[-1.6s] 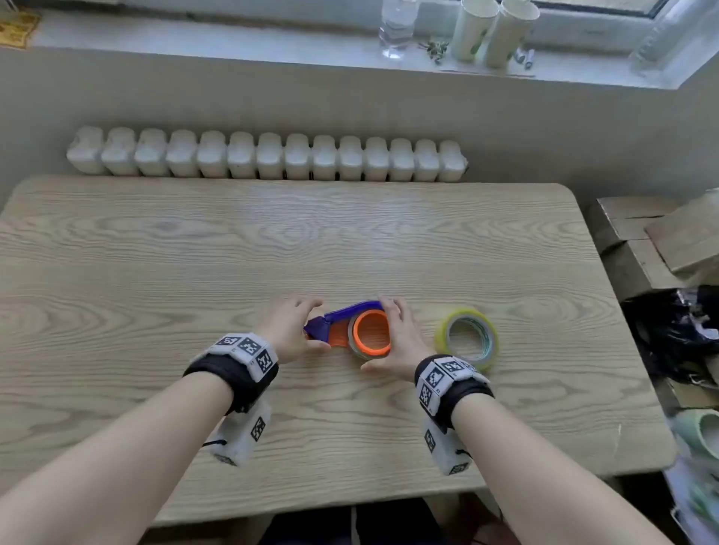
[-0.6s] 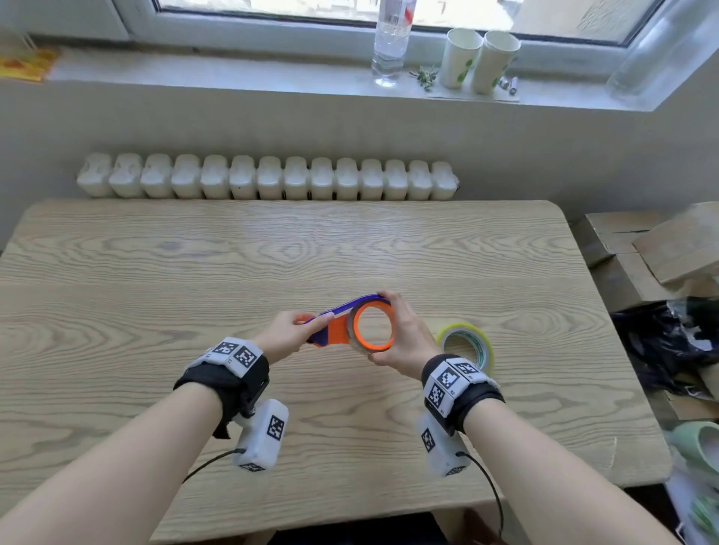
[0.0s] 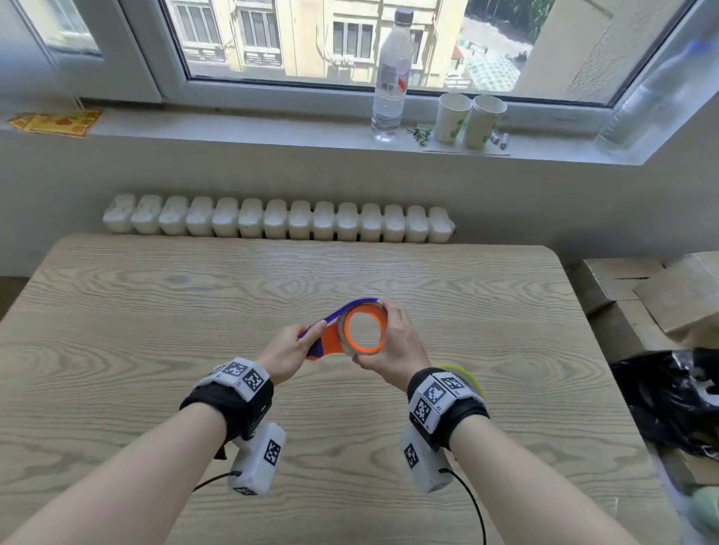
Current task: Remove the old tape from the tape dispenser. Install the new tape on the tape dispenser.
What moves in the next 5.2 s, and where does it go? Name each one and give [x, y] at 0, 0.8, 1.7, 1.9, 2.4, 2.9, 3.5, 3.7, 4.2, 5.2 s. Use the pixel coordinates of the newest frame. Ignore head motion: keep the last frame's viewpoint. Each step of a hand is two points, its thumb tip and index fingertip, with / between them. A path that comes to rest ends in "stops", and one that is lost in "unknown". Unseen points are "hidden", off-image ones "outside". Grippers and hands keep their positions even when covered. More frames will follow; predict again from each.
orange and purple tape dispenser: [340, 331] [342, 337] [303, 350] [305, 349] [312, 352] [341, 360] [350, 384] [351, 383] [353, 352] [342, 337]
empty cardboard tape roll: [362, 329] [368, 329] [377, 319] [376, 321] [380, 325] [387, 351] stops
yellow tape roll: [457, 382] [457, 382] [457, 382] [457, 382] [457, 382] [447, 396] [449, 394] [449, 387] [420, 332] [377, 332]
left hand: [324, 321]/[311, 347] [332, 311]/[314, 350] [283, 335]/[286, 350] [287, 334]/[293, 347] [294, 335]/[302, 346] [326, 340]/[325, 362] [334, 362]/[336, 377] [337, 360]/[338, 376] [341, 329]/[336, 349] [336, 313]/[341, 317]
right hand: [355, 357]/[382, 299] [353, 363]/[381, 311] [365, 352]/[399, 320] [365, 359]/[397, 327] [371, 354]/[404, 319] [433, 381]/[441, 378] [442, 418]/[436, 402] [438, 409]/[441, 395] [415, 362]/[415, 343] [377, 365]/[367, 348]

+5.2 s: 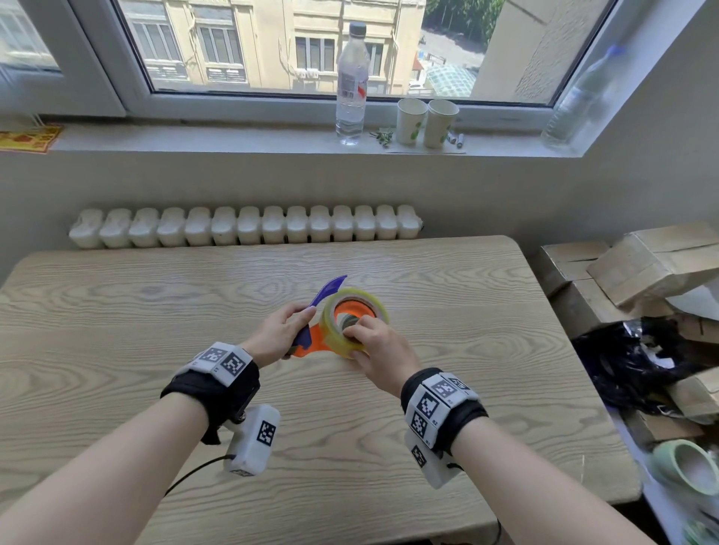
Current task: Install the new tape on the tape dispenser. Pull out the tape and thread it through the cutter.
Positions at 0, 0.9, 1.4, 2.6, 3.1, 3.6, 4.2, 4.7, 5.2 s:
orange and purple tape dispenser: [320, 327] [328, 332] [337, 323] [352, 291] [351, 296] [358, 301] [361, 332] [360, 351] [351, 338]
yellow tape roll: [354, 321] [352, 337] [357, 338] [345, 321] [340, 327] [343, 333] [339, 353] [336, 356] [327, 350]
left hand: [313, 305]/[318, 309] [318, 308]/[327, 319] [300, 285]/[315, 301] [337, 299]/[353, 303] [343, 322]/[351, 313] [344, 330]/[355, 317] [342, 339]/[348, 340] [344, 347]/[347, 346] [341, 327]/[330, 342]
right hand: [355, 350]/[345, 335] [350, 380]/[343, 293] [349, 367]/[359, 295] [341, 334]/[361, 302] [351, 311]/[364, 300] [365, 299]/[361, 303] [366, 316]/[363, 322] [358, 314]/[362, 319] [372, 305]/[373, 309]

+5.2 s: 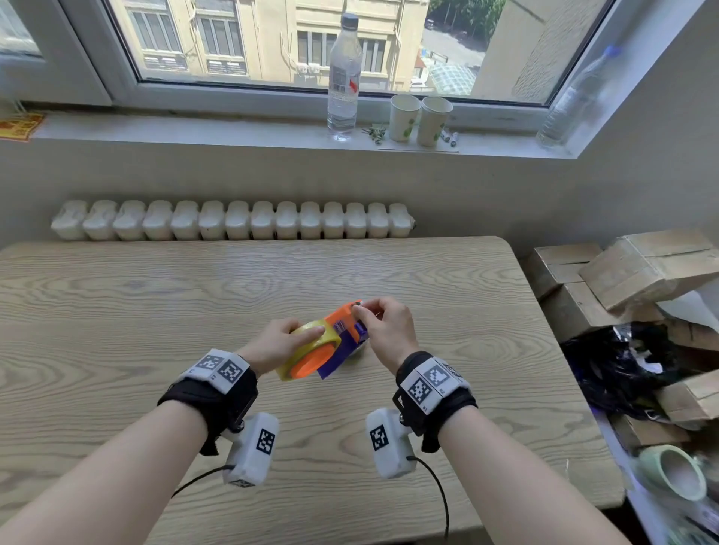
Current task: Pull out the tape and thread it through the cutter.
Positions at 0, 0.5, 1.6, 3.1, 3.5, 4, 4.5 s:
orange and purple tape dispenser: [334, 338] [331, 325] [340, 317] [335, 320] [337, 321] [339, 324] [331, 326]
yellow tape roll: [309, 349] [302, 339] [310, 330] [305, 332] [306, 330] [311, 333] [300, 335]
left hand: [323, 326]/[313, 341] [317, 320]/[302, 330] [323, 319]/[304, 325] [314, 323]/[295, 324] [320, 322]/[304, 323] [326, 326]/[310, 330] [311, 329]/[303, 329]
right hand: [355, 305]/[356, 308] [368, 288]/[369, 295] [381, 292]/[387, 300] [373, 287]/[360, 308] [359, 301]/[358, 314] [350, 309]/[359, 317] [356, 309]/[355, 320]

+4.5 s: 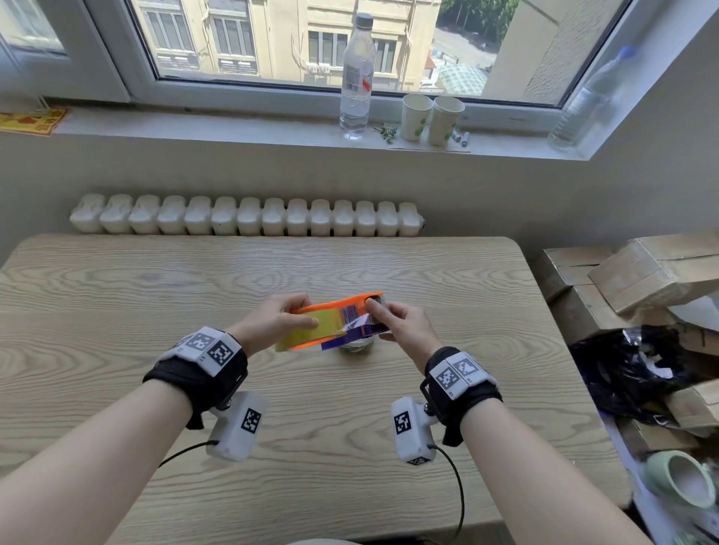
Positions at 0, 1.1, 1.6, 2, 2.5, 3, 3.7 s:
orange and purple tape dispenser: [342, 320] [350, 306] [358, 311] [349, 328] [345, 323] [345, 327] [319, 370]
yellow tape roll: [311, 328] [325, 328] [340, 338] [336, 363] [326, 353] [335, 359] [316, 398]
left hand: [322, 322]/[314, 322] [320, 294]/[329, 303] [335, 303]/[335, 278] [344, 306]/[351, 274] [348, 298]/[352, 264] [339, 309]/[317, 290] [302, 395]/[302, 368]
right hand: [366, 304]/[364, 315] [350, 331]/[357, 316] [356, 335]/[358, 321] [352, 349]/[347, 327] [342, 342]/[343, 321] [347, 347]/[348, 329] [325, 386]/[335, 370]

